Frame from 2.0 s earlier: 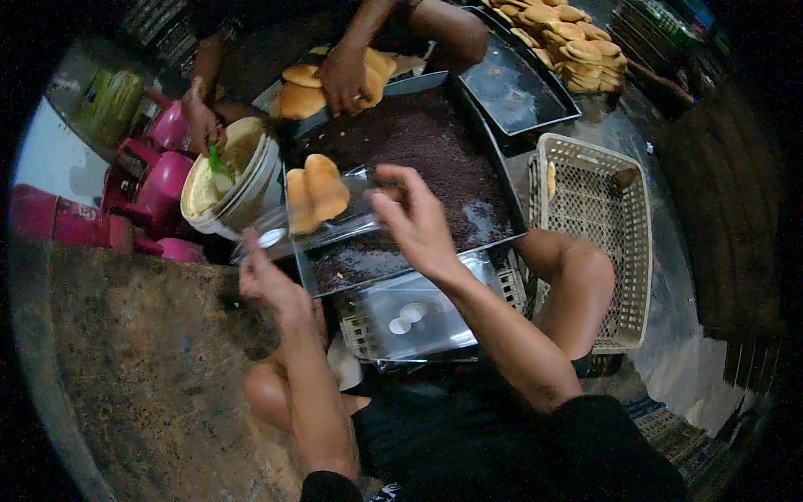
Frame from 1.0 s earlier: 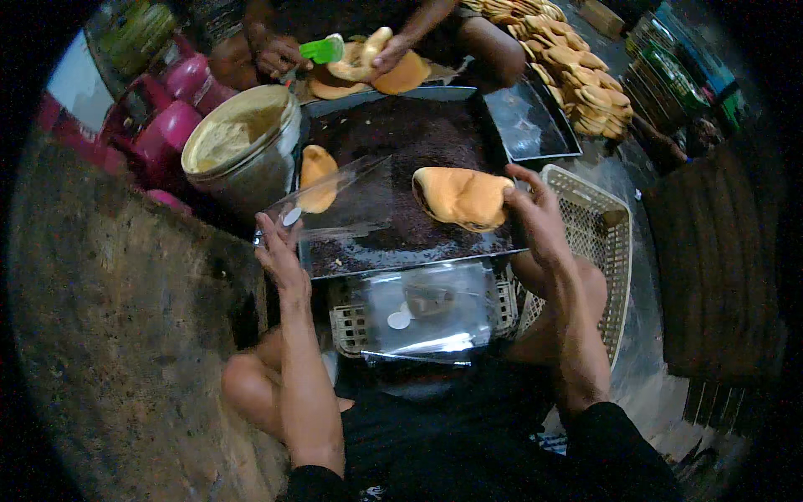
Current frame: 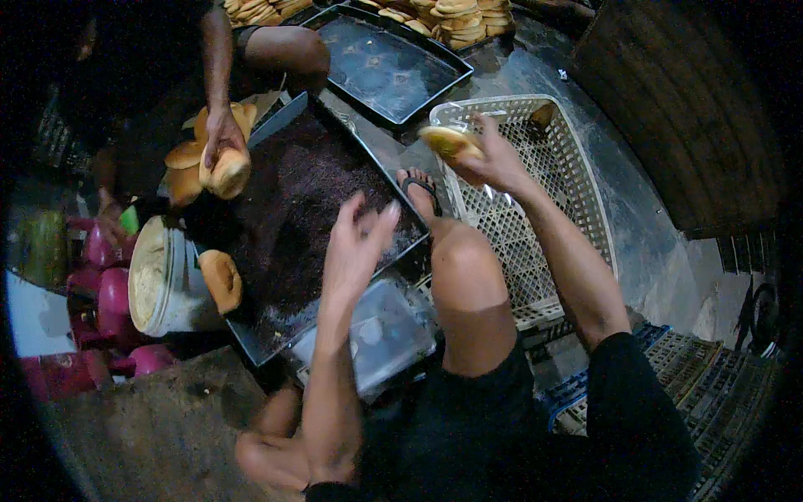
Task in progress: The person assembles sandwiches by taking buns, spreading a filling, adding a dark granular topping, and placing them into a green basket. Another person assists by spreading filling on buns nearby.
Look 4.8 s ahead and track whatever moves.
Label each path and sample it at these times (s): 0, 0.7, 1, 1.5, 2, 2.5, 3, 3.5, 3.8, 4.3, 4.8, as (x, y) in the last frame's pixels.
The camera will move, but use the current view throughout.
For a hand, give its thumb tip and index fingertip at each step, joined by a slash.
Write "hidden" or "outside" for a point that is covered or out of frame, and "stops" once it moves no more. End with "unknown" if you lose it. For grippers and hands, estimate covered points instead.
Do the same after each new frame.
golden filled bun: (227, 172) (227, 172) (227, 172) (227, 172) (222, 274) (308, 256) (268, 265) (530, 180) (490, 148) stops
clear plastic bag: hidden (363, 346) (354, 358) (275, 306) (218, 368) (239, 307) (271, 266) (530, 180) (490, 148) stops
clear plastic bag: hidden hidden hidden hidden hidden hidden hidden (372, 339) (365, 353) (363, 342) (266, 304)
left hand: (394, 209)/(367, 202) (372, 353)/(360, 370) (348, 351)/(347, 365) (246, 317)/(264, 302) (213, 388)/(220, 370) (185, 371)/(190, 345) (259, 304)/(269, 280) (386, 324)/(362, 338) (379, 366)/(357, 376) (353, 338)/(346, 358) (258, 308)/(281, 288)
right hand: (457, 158)/(477, 119) (462, 231)/(439, 212) (422, 387)/(366, 306) (357, 301)/(355, 286) (258, 290)/(229, 258) (347, 229)/(327, 202) (327, 311)/(319, 279) (522, 177)/(532, 177) (494, 138)/(499, 134) (365, 293)/(351, 260) (395, 311)/(380, 303)

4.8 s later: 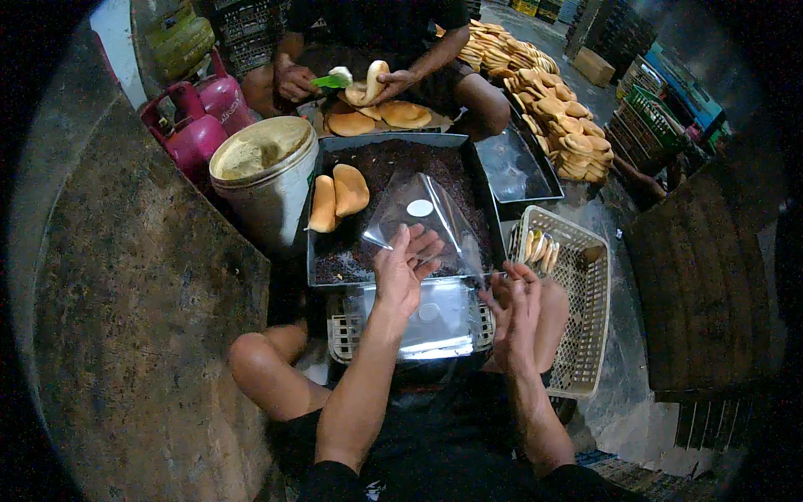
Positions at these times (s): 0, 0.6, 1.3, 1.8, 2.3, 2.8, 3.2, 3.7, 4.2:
golden filled bun: (350, 188) (350, 188) (435, 238) (445, 223) (512, 192) (566, 268) stops
clear plastic bag: (424, 226) (319, 224) (342, 227) (443, 226) (508, 191) (566, 268) stops
clear plastic bag: hidden hidden hidden hidden hidden (410, 334) (427, 316) (446, 249) (466, 210)
left hand: (403, 227)/(420, 231) (280, 221)/(291, 233) (279, 238)/(299, 230) (418, 227)/(410, 218) (511, 206)/(495, 206) (421, 349)/(396, 347) (448, 312)/(432, 322) (419, 282)/(413, 302) (418, 279)/(381, 247)
right hand: (514, 279)/(494, 278) (373, 219)/(383, 204) (455, 248)/(457, 233) (483, 216)/(484, 209) (515, 228)/(530, 184) (568, 262)/(583, 269) (476, 311)/(477, 273) (481, 270)/(481, 268) (505, 230)/(499, 225)

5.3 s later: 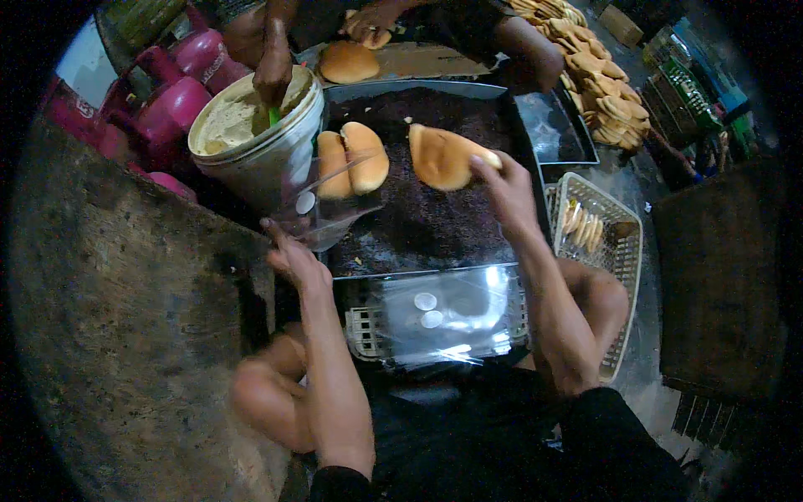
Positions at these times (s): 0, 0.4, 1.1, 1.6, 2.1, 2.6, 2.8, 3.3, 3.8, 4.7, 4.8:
golden filled bun: (445, 157) (522, 216) (437, 197) (606, 235) stops
golden filled bun: (373, 31) (373, 31) (373, 31) (373, 31) (373, 31) (373, 31) (373, 31) (407, 144) (464, 187) (621, 245) (616, 240)
clear plastic bag: (326, 205) (396, 197) (431, 202) (605, 234) stops
clear plastic bag: hidden hidden hidden (494, 316) (455, 314) (542, 261) (504, 301) (287, 213) (478, 191) (619, 246) (614, 241)
clear plastic bag: hidden hidden hidden hidden hidden hidden hidden hidden (480, 319) (435, 324) (431, 325)
left hand: (262, 223)/(286, 216) (296, 193)/(328, 199) (415, 233)/(433, 210) (544, 260)/(510, 258) (451, 335)/(423, 342) (458, 274)/(469, 283) (414, 258)/(424, 263) (250, 242)/(268, 227) (375, 206)/(397, 183) (449, 348)/(415, 344) (445, 348)/(413, 344)
right hand: (471, 160)/(477, 153) (594, 204)/(564, 185) (534, 283)/(554, 250) (605, 241)/(617, 236) (622, 211)/(623, 211) (578, 282)/(567, 281) (548, 293)/(539, 298) (414, 167)/(428, 149) (527, 183)/(515, 159) (609, 255)/(625, 254) (609, 251)/(625, 247)

